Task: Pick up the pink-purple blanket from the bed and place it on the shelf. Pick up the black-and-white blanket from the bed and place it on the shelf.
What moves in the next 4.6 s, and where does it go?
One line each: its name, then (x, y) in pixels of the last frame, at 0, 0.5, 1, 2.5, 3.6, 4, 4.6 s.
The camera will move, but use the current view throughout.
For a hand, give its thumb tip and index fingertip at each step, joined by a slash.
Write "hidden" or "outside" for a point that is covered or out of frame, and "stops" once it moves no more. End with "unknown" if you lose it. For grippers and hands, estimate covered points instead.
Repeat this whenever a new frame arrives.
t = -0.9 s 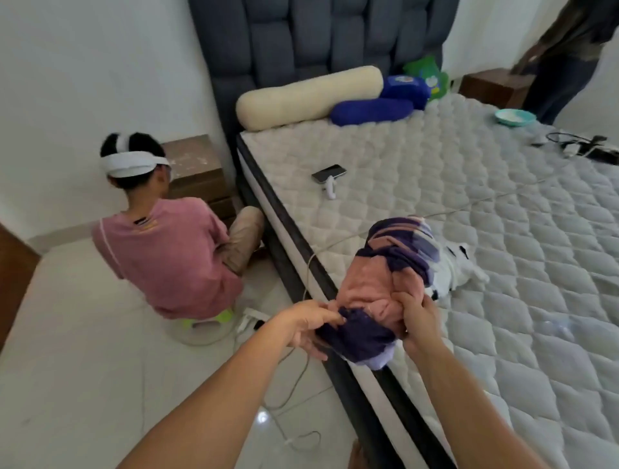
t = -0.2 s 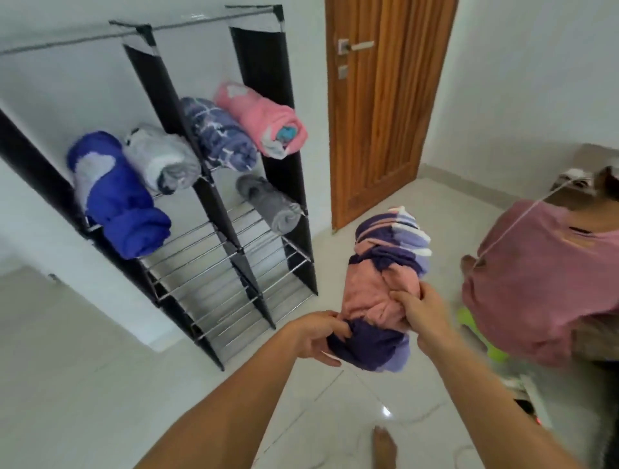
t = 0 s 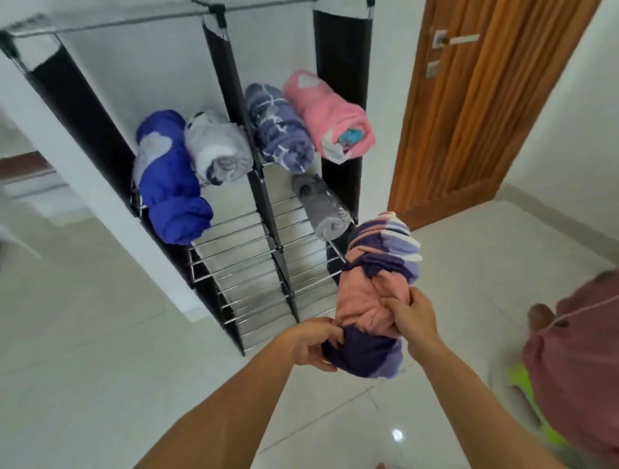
pink-purple rolled blanket: (373, 295) (313, 232) (292, 213) (299, 212) stops
left hand: (339, 347)/(349, 335) (302, 268)/(304, 259) (304, 232)/(296, 218) (402, 294)/(392, 291) unknown
right hand: (382, 298)/(388, 292) (319, 225)/(322, 220) (300, 211)/(304, 206) (486, 329)/(483, 329) unknown

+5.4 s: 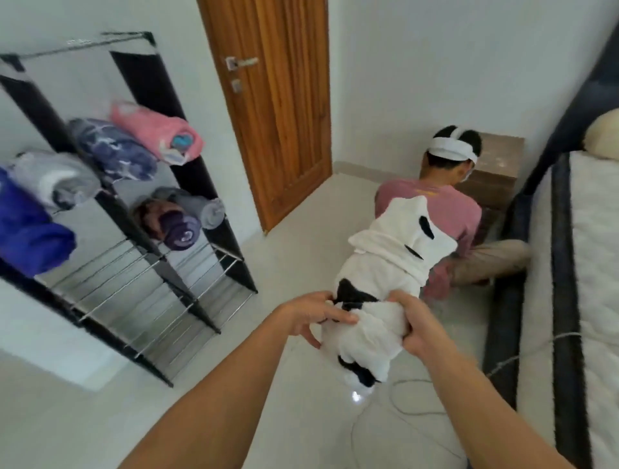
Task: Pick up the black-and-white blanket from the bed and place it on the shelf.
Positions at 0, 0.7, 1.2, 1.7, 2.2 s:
black-and-white rolled blanket: (382, 288) (158, 280) (135, 254) (108, 239) (120, 245)
left hand: (358, 324)/(347, 307) (165, 292)/(164, 300) (140, 268)/(144, 273) (113, 254)/(109, 249) (124, 258)/(118, 262)
right hand: (379, 301)/(377, 294) (156, 279)/(167, 270) (133, 261)/(144, 250) (125, 242)/(125, 234) (149, 261)/(148, 248)

